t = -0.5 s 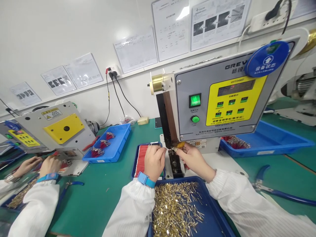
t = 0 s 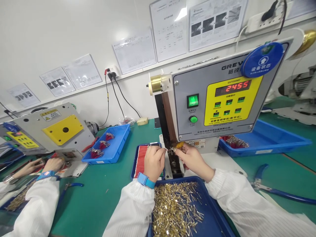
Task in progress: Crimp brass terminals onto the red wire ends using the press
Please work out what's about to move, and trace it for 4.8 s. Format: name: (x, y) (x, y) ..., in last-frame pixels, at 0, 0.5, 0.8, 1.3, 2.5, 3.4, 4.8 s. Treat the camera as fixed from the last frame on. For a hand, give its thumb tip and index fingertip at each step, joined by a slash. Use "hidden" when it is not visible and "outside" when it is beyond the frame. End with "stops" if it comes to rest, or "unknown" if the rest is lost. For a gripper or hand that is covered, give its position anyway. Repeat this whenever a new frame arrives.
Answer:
brass terminal: (173, 150) (173, 149) (175, 148) (173, 149) (175, 148) (173, 150) (193, 155)
short insulated wires: (166, 149) (166, 148) (158, 146) (162, 148) (165, 148) (167, 149) hidden
left hand: (164, 151)/(167, 150) (164, 151)/(166, 150) (155, 147)/(158, 146) (160, 150)/(162, 150) (162, 150)/(165, 151) stops
right hand: (175, 148)/(177, 150) (175, 147)/(177, 152) (176, 146)/(177, 150) (174, 147)/(177, 153) (176, 146)/(178, 152) (175, 148)/(177, 152) (195, 151)/(196, 154)

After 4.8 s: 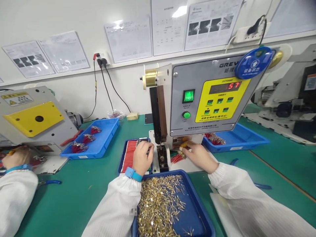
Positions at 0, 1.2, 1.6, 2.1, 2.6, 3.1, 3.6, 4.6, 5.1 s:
left hand: (152, 147)/(154, 147) (152, 146)/(154, 147) (153, 147)/(155, 148) (153, 147)/(155, 148) (153, 148)/(155, 149) (144, 145)/(147, 146) (129, 151)/(131, 152) (143, 153)/(146, 155) (142, 153)/(146, 155)
right hand: (182, 147)/(182, 150) (180, 150)/(182, 152) (173, 190)/(177, 187) (180, 149)/(182, 151) (172, 193)/(176, 189) (169, 187)/(175, 190) (168, 180)/(173, 184) (168, 180)/(174, 184) (167, 175)/(178, 181)

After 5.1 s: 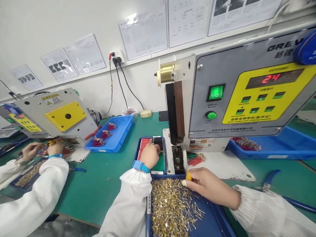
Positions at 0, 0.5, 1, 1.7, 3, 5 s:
brass terminal: (182, 182) (176, 176) (177, 151) (178, 146) (178, 146) hidden
left hand: (155, 152)/(159, 154) (155, 149)/(158, 150) (155, 147)/(158, 149) (162, 143)/(165, 146) (165, 147)/(170, 146) unknown
right hand: (183, 178)/(196, 187) (181, 176)/(179, 176) (178, 152)/(180, 152) (179, 145)/(182, 149) (178, 144)/(182, 149) unknown

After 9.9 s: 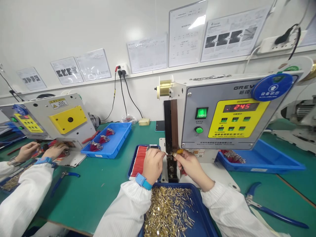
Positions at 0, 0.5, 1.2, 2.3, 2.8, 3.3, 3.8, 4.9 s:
left hand: (162, 155)/(166, 155) (162, 155)/(166, 154) (163, 155)/(166, 155) (164, 155)/(167, 155) (164, 156)/(167, 155) (165, 157)/(168, 157) (139, 152)/(141, 153) (152, 158)/(155, 161)
right hand: (173, 153)/(176, 158) (173, 153)/(177, 157) (174, 155)/(177, 159) (199, 155)/(193, 154) (184, 168)/(186, 172) (175, 198)/(174, 196) (173, 193)/(176, 194) (172, 190)/(172, 189)

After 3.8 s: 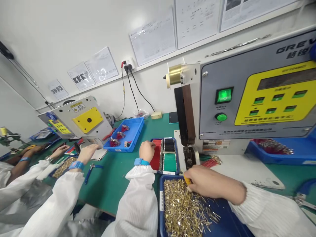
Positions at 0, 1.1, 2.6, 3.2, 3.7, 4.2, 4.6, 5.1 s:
left hand: (153, 145)/(155, 146) (167, 151)/(170, 154) (166, 146)/(169, 150) (167, 145)/(169, 148) (177, 146)/(180, 146) stops
right hand: (192, 186)/(195, 187) (190, 182)/(190, 182) (191, 149)/(195, 151) (194, 156)/(195, 155) (194, 184)/(194, 184) (191, 146)/(195, 149) stops

